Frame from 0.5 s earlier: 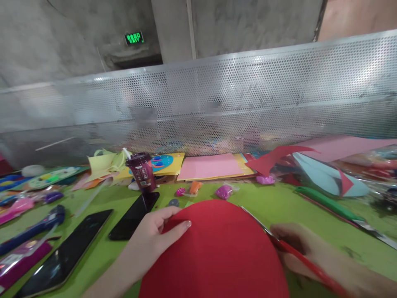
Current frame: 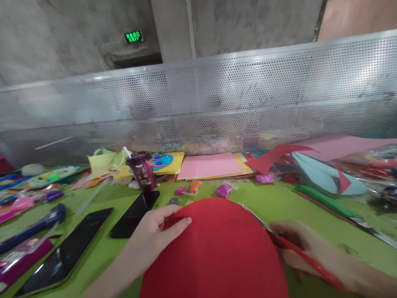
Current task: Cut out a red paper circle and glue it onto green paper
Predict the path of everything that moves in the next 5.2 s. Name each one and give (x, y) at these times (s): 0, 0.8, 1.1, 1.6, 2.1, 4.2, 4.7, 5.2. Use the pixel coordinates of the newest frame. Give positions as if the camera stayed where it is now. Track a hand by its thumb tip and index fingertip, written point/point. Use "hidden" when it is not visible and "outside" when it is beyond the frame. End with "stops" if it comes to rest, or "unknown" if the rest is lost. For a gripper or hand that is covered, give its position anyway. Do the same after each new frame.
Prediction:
red paper circle: (215, 252) (215, 252) (214, 252) (213, 251) (212, 252) (181, 180) (181, 181) (215, 217)
red-handled scissors: (282, 240) (280, 239) (280, 240) (279, 239) (279, 240) hidden hidden (273, 220)
left hand: (193, 218)/(197, 216) (194, 218)/(196, 224) (193, 218)/(196, 221) (192, 218)/(195, 222) (192, 217)/(195, 221) (155, 178)/(158, 172) (155, 180)/(157, 174) (170, 204)/(168, 206)

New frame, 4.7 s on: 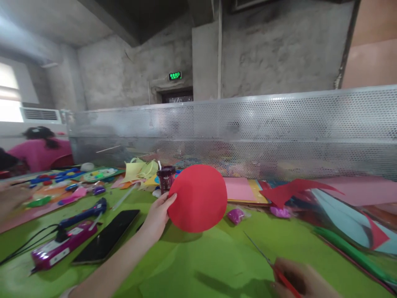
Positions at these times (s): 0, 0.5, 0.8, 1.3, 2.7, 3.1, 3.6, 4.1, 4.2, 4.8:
red paper circle: (198, 199) (224, 237) (236, 268) (237, 256) (211, 232) (220, 249) (226, 253) stops
red-handled scissors: hidden (282, 257) (287, 244) (302, 261) (278, 250) (280, 255) (282, 256) (283, 258) stops
left hand: (178, 194)/(179, 189) (189, 216)/(188, 217) (189, 249)/(203, 253) (205, 229)/(211, 216) (189, 206)/(186, 213) (196, 212)/(192, 221) (199, 218)/(193, 227) (200, 220)/(197, 228) stops

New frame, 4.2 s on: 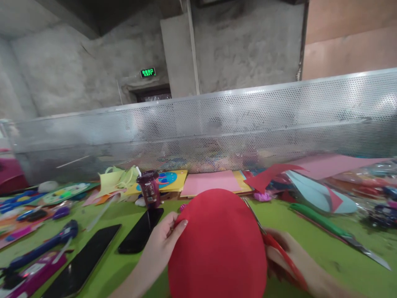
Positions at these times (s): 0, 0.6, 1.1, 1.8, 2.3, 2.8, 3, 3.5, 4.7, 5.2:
red paper circle: (218, 247) (217, 248) (216, 249) (215, 248) (214, 248) (213, 248) (212, 248) (212, 248) (209, 247) (208, 246)

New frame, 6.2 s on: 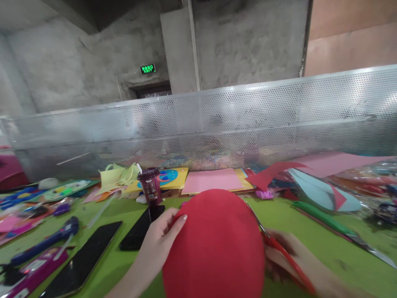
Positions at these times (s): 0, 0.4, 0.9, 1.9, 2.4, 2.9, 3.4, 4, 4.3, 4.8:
red paper circle: (214, 247) (215, 247) (211, 247) (210, 247) (212, 251) (211, 251) (211, 251) (209, 252) (208, 253) (206, 255)
left hand: (186, 215)/(186, 224) (187, 215)/(187, 224) (184, 215)/(186, 221) (184, 216)/(186, 221) (186, 217)/(189, 222) (186, 217)/(188, 223) (186, 217)/(188, 222) (185, 217)/(188, 220) (184, 215)/(188, 213) (183, 215)/(187, 214)

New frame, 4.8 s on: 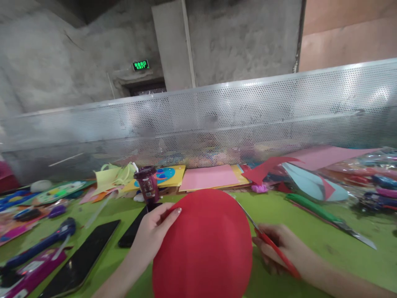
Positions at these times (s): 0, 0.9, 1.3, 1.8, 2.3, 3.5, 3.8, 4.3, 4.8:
left hand: (180, 210)/(184, 210) (184, 212)/(187, 212) (184, 213)/(187, 214) (184, 214)/(187, 216) stops
right hand: (249, 240)/(263, 250) (253, 242)/(260, 252) (254, 244)/(261, 253) (254, 243)/(261, 253) (252, 241)/(259, 253) (254, 246)/(260, 254) stops

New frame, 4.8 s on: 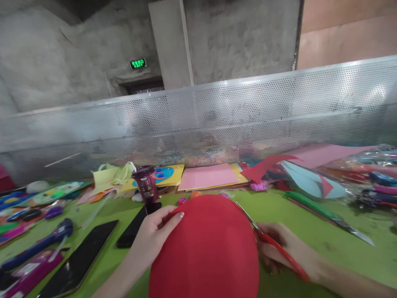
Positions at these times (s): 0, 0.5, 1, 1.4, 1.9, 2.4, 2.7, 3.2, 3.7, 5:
red paper circle: (205, 250) (205, 251) (206, 251) (204, 251) (201, 255) (203, 255) (204, 256) stops

